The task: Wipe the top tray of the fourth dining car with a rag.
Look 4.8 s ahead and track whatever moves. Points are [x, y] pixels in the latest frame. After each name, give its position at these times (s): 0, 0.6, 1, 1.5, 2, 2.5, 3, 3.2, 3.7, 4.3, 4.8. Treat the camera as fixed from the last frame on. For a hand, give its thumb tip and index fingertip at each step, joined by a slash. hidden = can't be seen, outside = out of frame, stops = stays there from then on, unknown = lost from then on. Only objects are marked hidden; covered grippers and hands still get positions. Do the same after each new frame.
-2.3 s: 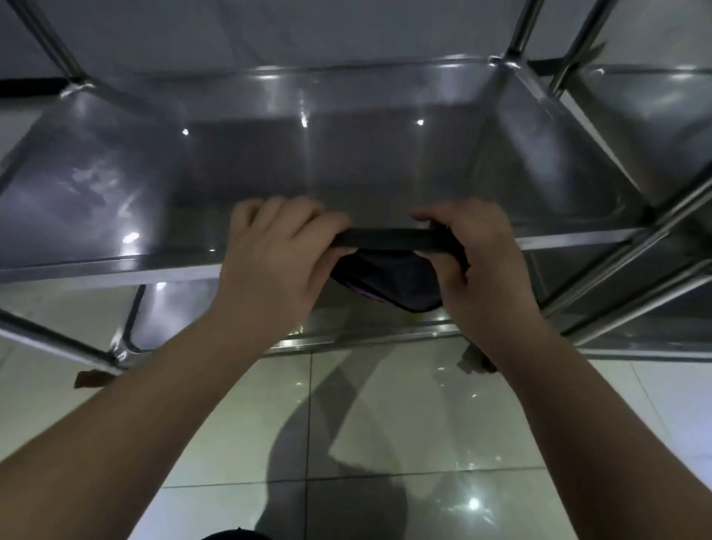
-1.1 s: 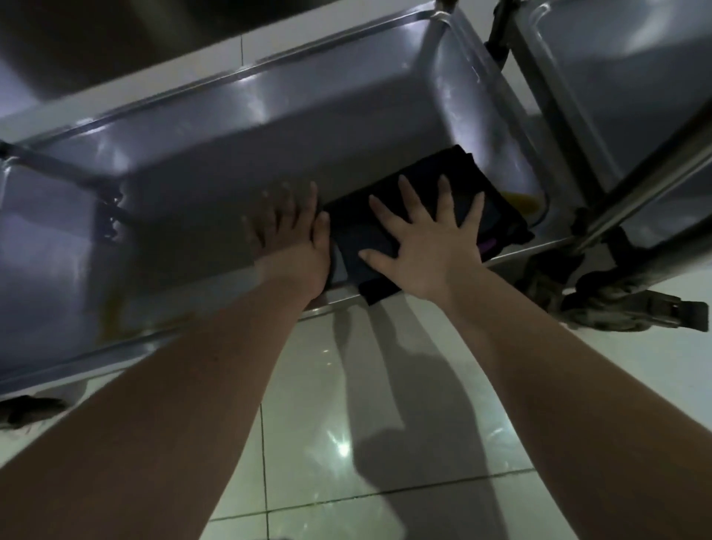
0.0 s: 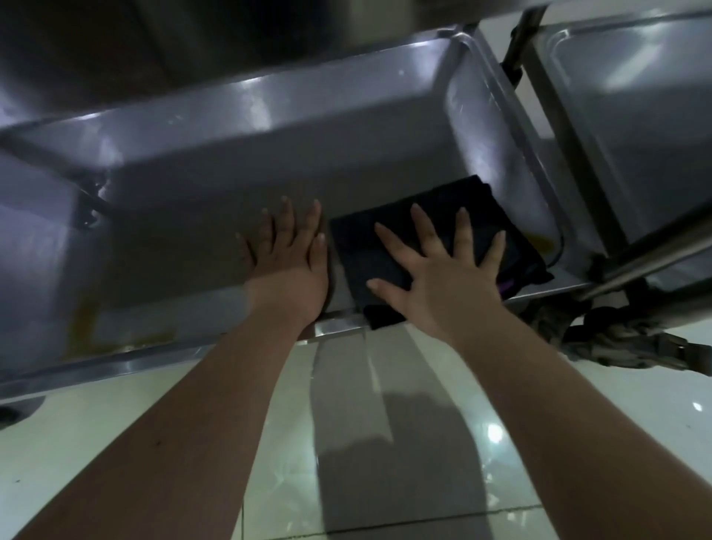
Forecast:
dark folded rag: [434, 249] [471, 257] [461, 150] [495, 232] [444, 243] [484, 204] [467, 143] [397, 144] [478, 169] [501, 227] [385, 261]
left hand: [313, 235]/[312, 197] [319, 243]/[313, 200] [318, 241]/[312, 198] [320, 240]/[313, 197] [282, 236]/[278, 193] [281, 236]/[276, 195] [278, 236]/[270, 197] [279, 242]/[270, 199] [279, 239]/[269, 200] [280, 242]/[268, 201] [243, 229]/[243, 192]
right hand: [372, 276]/[383, 218] [409, 278]/[422, 222] [396, 163]/[415, 121] [434, 259]/[448, 201] [372, 260]/[396, 196] [416, 208]/[443, 159] [420, 155]/[439, 114] [344, 161]/[362, 116] [423, 183]/[446, 138] [444, 249]/[463, 192] [325, 293]/[342, 228]

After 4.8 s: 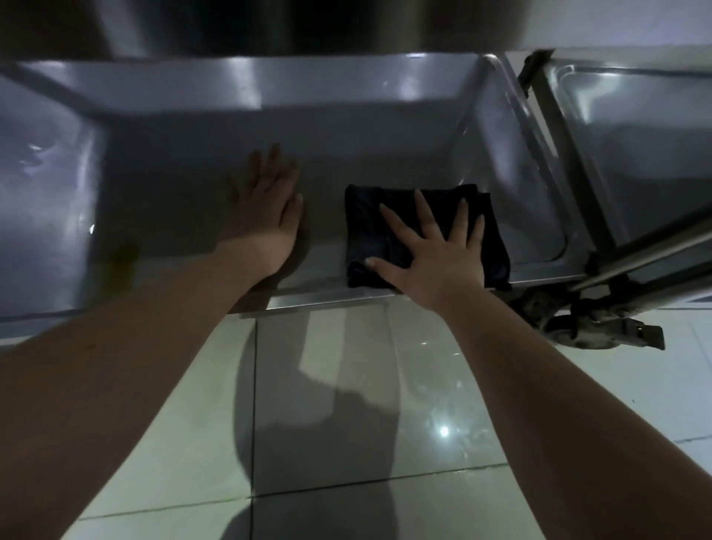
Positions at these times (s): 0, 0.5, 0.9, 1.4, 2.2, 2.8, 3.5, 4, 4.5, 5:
dark folded rag: [425, 236] [414, 235] [261, 247] [263, 198] [268, 247] [181, 259] [173, 252] [79, 267] [117, 224] [27, 210]
left hand: [295, 192]/[295, 158] [174, 207]/[174, 173] [169, 208]/[170, 170] [170, 211]/[170, 171] [163, 196]/[166, 162] [227, 241]/[224, 196] [234, 244]/[239, 206] [147, 260]/[142, 213] [174, 213]/[161, 172] [85, 193]/[70, 162]
right hand: [368, 259]/[385, 203] [363, 258]/[382, 203] [204, 273]/[225, 215] [205, 212]/[232, 163] [204, 268]/[231, 209] [285, 240]/[294, 205] [264, 248]/[276, 210] [198, 238]/[208, 196] [208, 244]/[215, 204] [209, 243]/[218, 203]

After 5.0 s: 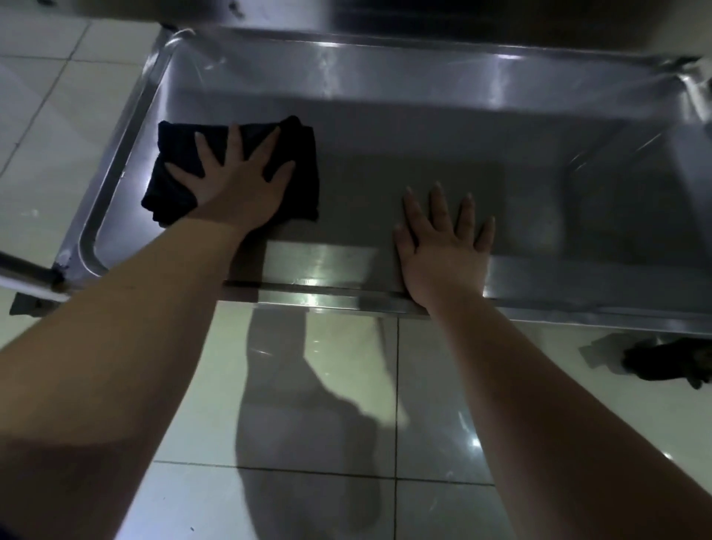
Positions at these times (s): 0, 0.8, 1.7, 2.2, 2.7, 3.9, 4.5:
dark folded rag: [234, 174] [319, 238] [138, 229] [158, 219] [194, 250] [452, 246] [361, 241]
left hand: [287, 163]/[271, 132] [377, 245]/[372, 199] [192, 223]/[179, 180] [214, 216]/[199, 174] [258, 245]/[238, 202] [526, 262]/[505, 215] [420, 242]/[399, 199]
right hand: [402, 226]/[411, 187] [403, 230]/[411, 192] [310, 231]/[315, 193] [313, 233]/[319, 194] [313, 233]/[317, 194] [560, 262]/[561, 222] [617, 250]/[613, 213]

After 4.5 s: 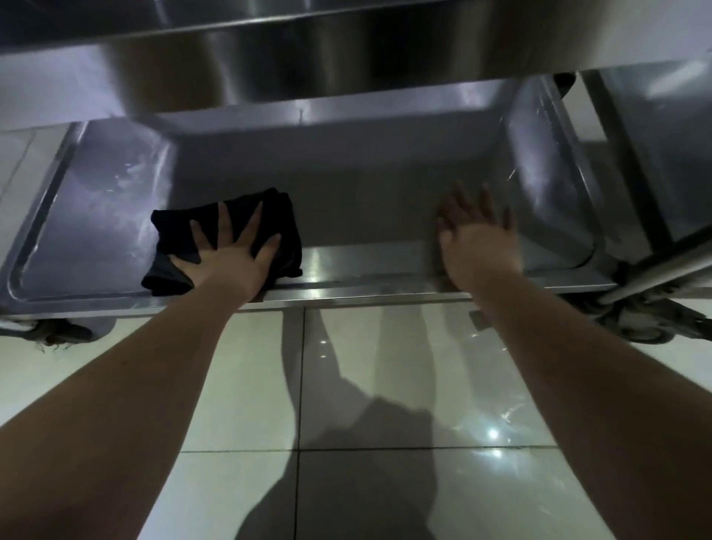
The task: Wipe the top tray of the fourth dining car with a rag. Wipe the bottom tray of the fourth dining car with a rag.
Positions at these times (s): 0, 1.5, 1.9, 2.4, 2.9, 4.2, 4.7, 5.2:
dark folded rag: [225, 245] [412, 240] [476, 259] hidden hidden hidden hidden hidden
left hand: [278, 239]/[260, 206] [376, 203]/[379, 192] [399, 241]/[422, 229] unknown
right hand: [442, 223]/[442, 192] [450, 206]/[447, 184] [538, 257]/[535, 231] unknown

